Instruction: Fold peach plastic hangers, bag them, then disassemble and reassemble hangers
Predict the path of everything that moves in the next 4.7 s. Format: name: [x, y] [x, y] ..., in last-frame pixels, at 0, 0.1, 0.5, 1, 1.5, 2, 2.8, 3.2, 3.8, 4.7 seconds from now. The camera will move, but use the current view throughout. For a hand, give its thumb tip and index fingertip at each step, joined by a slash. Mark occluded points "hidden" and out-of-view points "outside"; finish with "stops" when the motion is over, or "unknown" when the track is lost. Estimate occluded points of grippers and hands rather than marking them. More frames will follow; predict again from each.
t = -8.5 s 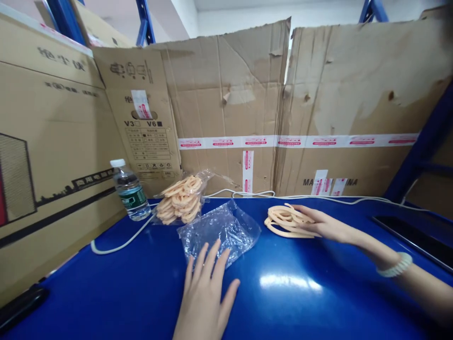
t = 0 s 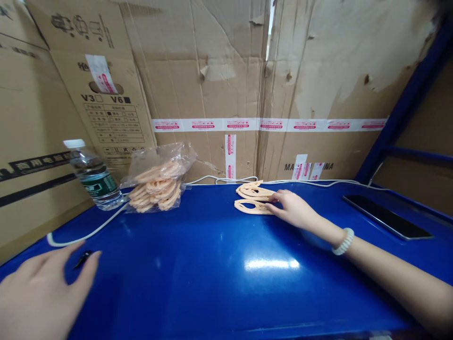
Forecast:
peach folding hanger: [255, 206] [254, 206] [246, 211] [223, 238] [230, 237] [228, 261] [226, 282] [215, 290] [223, 246] [229, 242]
small peach hanger end piece: hidden hidden hidden hidden hidden hidden hidden [312, 297] [291, 221] [286, 219]
right hand: [266, 204]/[270, 207] [262, 210]/[271, 211] [258, 204]/[261, 207] [251, 230]/[250, 232] [251, 226]/[259, 221] [251, 244]/[243, 246] [253, 259]/[251, 261] [269, 253]/[272, 267] [291, 227]/[286, 206] [246, 251]/[249, 256]

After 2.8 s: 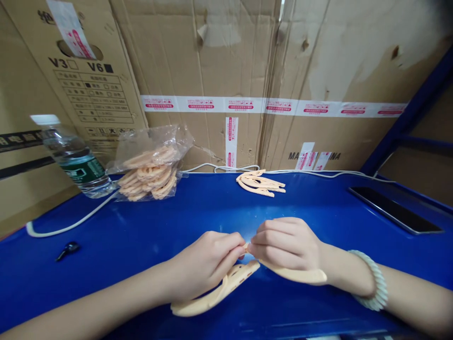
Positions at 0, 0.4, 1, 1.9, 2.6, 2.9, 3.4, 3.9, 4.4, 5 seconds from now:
peach folding hanger: [226, 281] [214, 292] [223, 241] [230, 236] [222, 224] [223, 222] [231, 229] [223, 222] [228, 219] [243, 235]
small peach hanger end piece: hidden [342, 317] [296, 214] stops
peach hanger arm: hidden hidden hidden hidden [269, 211] [278, 214] [277, 207] stops
left hand: [244, 249]/[241, 266] [245, 245]/[241, 267] [234, 216]/[238, 204] [238, 219]/[238, 207] [229, 214]/[231, 204] [229, 217]/[229, 203] [239, 224]/[235, 205] [228, 216]/[226, 198] [227, 218]/[234, 205] [232, 237]/[241, 228]
right hand: [257, 257]/[255, 258] [280, 253]/[281, 269] [295, 220]/[289, 197] [248, 247]/[251, 251] [277, 225]/[275, 234] [286, 233]/[280, 235] [257, 256]/[237, 248] [259, 254]/[239, 240] [266, 211]/[256, 204] [251, 236]/[250, 253]

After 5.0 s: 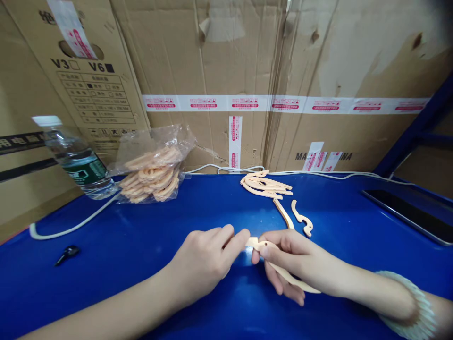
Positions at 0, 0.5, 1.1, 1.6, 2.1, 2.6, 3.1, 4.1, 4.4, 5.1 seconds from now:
peach folding hanger: [248, 244] [251, 252] [213, 236] [222, 228] [229, 243] [228, 242] [236, 247] [216, 224] [230, 223] [226, 216]
small peach hanger end piece: hidden hidden [298, 210] [304, 222] [301, 217] [301, 217] [301, 217] [301, 217] [301, 217] [305, 220]
peach hanger hook: hidden hidden hidden hidden hidden hidden hidden [268, 218] [261, 220] [256, 224]
left hand: [236, 246]/[246, 235] [245, 255]/[242, 253] [231, 209]/[233, 217] [213, 203]/[214, 207] [232, 217]/[229, 218] [222, 210]/[220, 201] [253, 277]/[255, 261] [245, 251]/[242, 265] [242, 254]/[243, 255] [232, 245]/[237, 248]
right hand: [257, 247]/[256, 264] [258, 260]/[279, 285] [302, 201]/[298, 208] [313, 213]/[307, 226] [261, 268]/[238, 261] [258, 262]/[251, 260] [257, 275]/[261, 272] [266, 241]/[260, 237] [262, 238]/[251, 231] [304, 228]/[301, 227]

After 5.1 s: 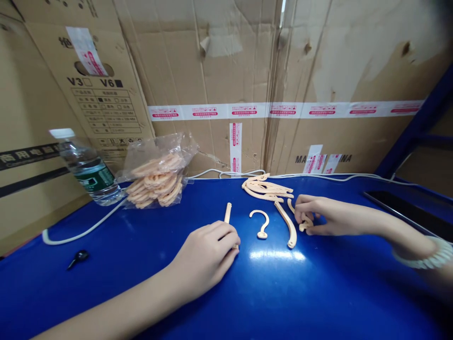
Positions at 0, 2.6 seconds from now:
left hand: [235, 247]/[239, 250] [84, 260]/[88, 249]
right hand: [305, 230]/[302, 229] [286, 224]/[277, 227]

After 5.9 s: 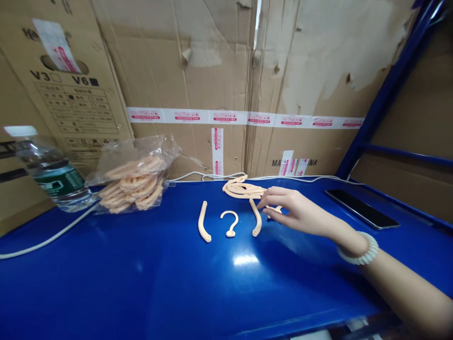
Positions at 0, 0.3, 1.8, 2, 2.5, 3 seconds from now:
peach folding hanger: [243, 189] [243, 189] [243, 189] [243, 189] [243, 187] [250, 179]
right hand: [265, 210]/[259, 213] [271, 195]/[265, 198] [269, 188]/[264, 191] [264, 183]/[258, 182] [248, 192]/[250, 188] [257, 178]/[254, 171]

